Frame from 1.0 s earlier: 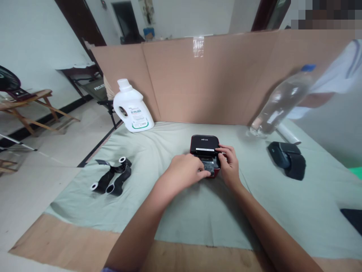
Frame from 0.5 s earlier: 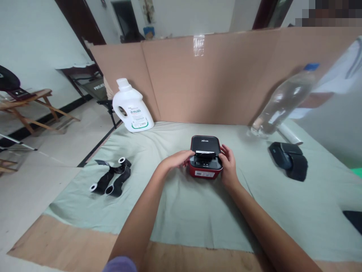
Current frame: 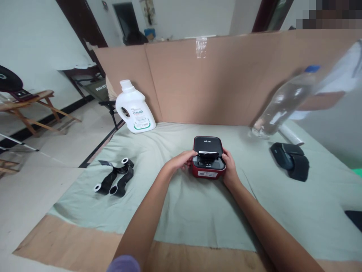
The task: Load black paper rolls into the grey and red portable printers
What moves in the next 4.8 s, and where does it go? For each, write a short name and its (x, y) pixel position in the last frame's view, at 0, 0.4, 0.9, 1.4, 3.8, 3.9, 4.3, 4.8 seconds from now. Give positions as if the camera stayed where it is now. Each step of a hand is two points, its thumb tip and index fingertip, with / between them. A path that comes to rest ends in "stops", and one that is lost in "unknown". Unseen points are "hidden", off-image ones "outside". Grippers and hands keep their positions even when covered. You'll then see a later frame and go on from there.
red portable printer with black lid: (208, 158) (209, 158) (209, 158) (210, 159) (141, 140) stops
grey portable printer: (287, 159) (287, 159) (287, 159) (287, 159) hidden (288, 158) (223, 163) (206, 166)
black paper roll with grey-backed tail: (299, 168) (299, 168) (299, 168) (299, 168) hidden (301, 171) (231, 176) (213, 180)
black paper roll with white core: (208, 157) (209, 156) (211, 153) (212, 166) (135, 135) stops
left hand: (198, 154)/(194, 160) (200, 155)/(196, 161) (204, 150)/(197, 155) (208, 162)/(206, 149) (206, 194)/(207, 176) (206, 193)/(207, 176) (208, 200)/(209, 182) (203, 197)/(200, 184)
right hand: (222, 153)/(219, 147) (222, 154)/(219, 148) (224, 154)/(220, 149) (226, 163)/(218, 154) unknown

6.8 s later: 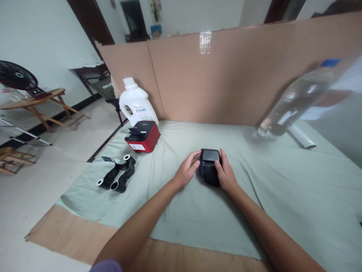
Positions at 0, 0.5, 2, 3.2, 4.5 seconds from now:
black paper roll with grey-backed tail: (210, 175) (210, 172) (210, 148) (150, 167) (150, 172)
left hand: (200, 160)/(202, 153) (203, 150)/(206, 145) (206, 148)/(207, 142) (151, 172)/(149, 169) (133, 157)/(130, 156)
right hand: (215, 160)/(219, 149) (216, 160)/(220, 148) (226, 156)/(224, 150) (222, 157)/(220, 151) (220, 158)/(217, 153)

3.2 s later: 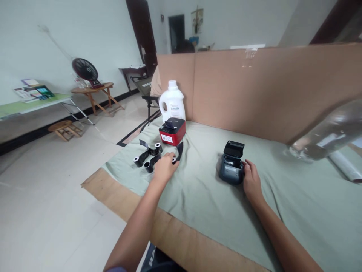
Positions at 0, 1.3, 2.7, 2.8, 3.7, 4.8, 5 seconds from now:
black paper roll with white core: (158, 148) (157, 148) (233, 155) (234, 157) (231, 174) (233, 182) (233, 181)
left hand: (177, 162)/(175, 159) (162, 146)/(159, 145) (231, 175)/(221, 158) (229, 181)/(225, 167) (232, 185)/(236, 186) (230, 192)/(238, 192) (230, 192)/(238, 193)
right hand: (247, 164)/(244, 160) (244, 165)/(241, 161) (237, 156)/(236, 160) (237, 157)/(235, 159) (241, 150)/(239, 142) (234, 163)/(229, 155) (234, 163)/(229, 156)

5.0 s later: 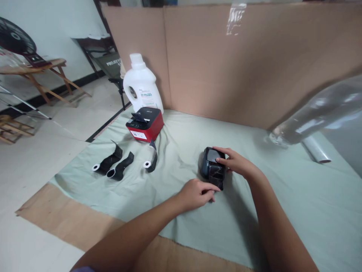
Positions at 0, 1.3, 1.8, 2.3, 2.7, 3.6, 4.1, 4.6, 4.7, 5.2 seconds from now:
red portable printer with black lid: (145, 125) (145, 125) (146, 125) (144, 116) (186, 121) (217, 157) (216, 157) stops
grey portable printer: (213, 164) (300, 166) (301, 169) stops
black paper roll with white core: (216, 175) hidden (318, 183) stops
black paper roll with white core: (139, 119) (139, 119) (141, 118) (140, 109) (185, 118) (218, 156) stops
left hand: (212, 192)/(221, 191) (189, 176)/(198, 177) (133, 121)/(135, 124) (129, 110)/(134, 116) (166, 121)/(172, 121) (202, 160)/(203, 147) (203, 165)/(201, 148) (205, 169)/(206, 159) (206, 169)/(207, 160) (198, 156)/(204, 159)
right hand: (216, 158)/(212, 149) (285, 155)/(302, 147) unknown

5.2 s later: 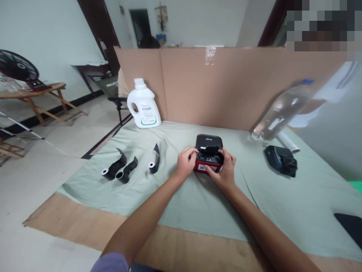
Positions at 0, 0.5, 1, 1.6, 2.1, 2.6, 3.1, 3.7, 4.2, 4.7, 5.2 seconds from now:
red portable printer with black lid: (209, 154) (207, 153) (202, 150) (195, 149) (193, 154) (196, 147) (187, 148) (200, 150) (211, 149) stops
black paper roll with white core: (109, 173) (109, 173) (109, 173) (109, 173) (109, 173) (109, 173) (106, 173) (168, 135) (206, 154) (208, 161) (208, 162)
black paper roll with white core: (210, 151) (211, 160) (210, 160) (210, 150) (177, 131) (142, 137) (144, 142) stops
left hand: (195, 153)/(199, 155) (202, 162)/(207, 157) (201, 164)/(207, 157) (201, 165)/(200, 149) (202, 164)/(198, 146) (203, 160)/(202, 149) (202, 164)/(198, 147) (200, 163)/(198, 151) (204, 171)/(200, 156) (199, 168)/(209, 165) (199, 168)/(210, 163)
right hand: (207, 164)/(223, 146) (222, 158)/(222, 144) (218, 141)/(217, 136) (209, 148)/(208, 146) (180, 125)/(185, 126) (143, 138)/(144, 134) (102, 176)/(103, 171) (171, 131)/(179, 132) (208, 143)/(204, 144) (210, 143)/(207, 148) (213, 140)/(213, 147)

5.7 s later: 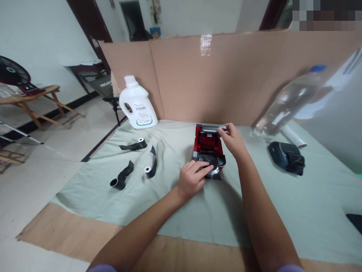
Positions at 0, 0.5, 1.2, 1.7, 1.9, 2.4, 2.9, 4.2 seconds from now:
red portable printer with black lid: (209, 151) (209, 151) (208, 153) (209, 153) (209, 153) (208, 153) (208, 153) (201, 147)
black paper roll with white core: (211, 166) (209, 168) (208, 168) (208, 168) (208, 168) (209, 166) (209, 166) (200, 160)
black paper roll with white core: (140, 144) (140, 144) (140, 144) (140, 144) (140, 144) (139, 143) (132, 154) (134, 164)
left hand: (201, 173)/(213, 167) (202, 174)/(212, 171) (196, 150)/(195, 147) unknown
right hand: (218, 129)/(220, 130) (222, 149)/(220, 145) (221, 150)/(221, 141) (220, 153)/(220, 142) (222, 152)/(221, 142) (223, 151)/(220, 142) (222, 150)/(219, 142) (200, 171)/(206, 150)

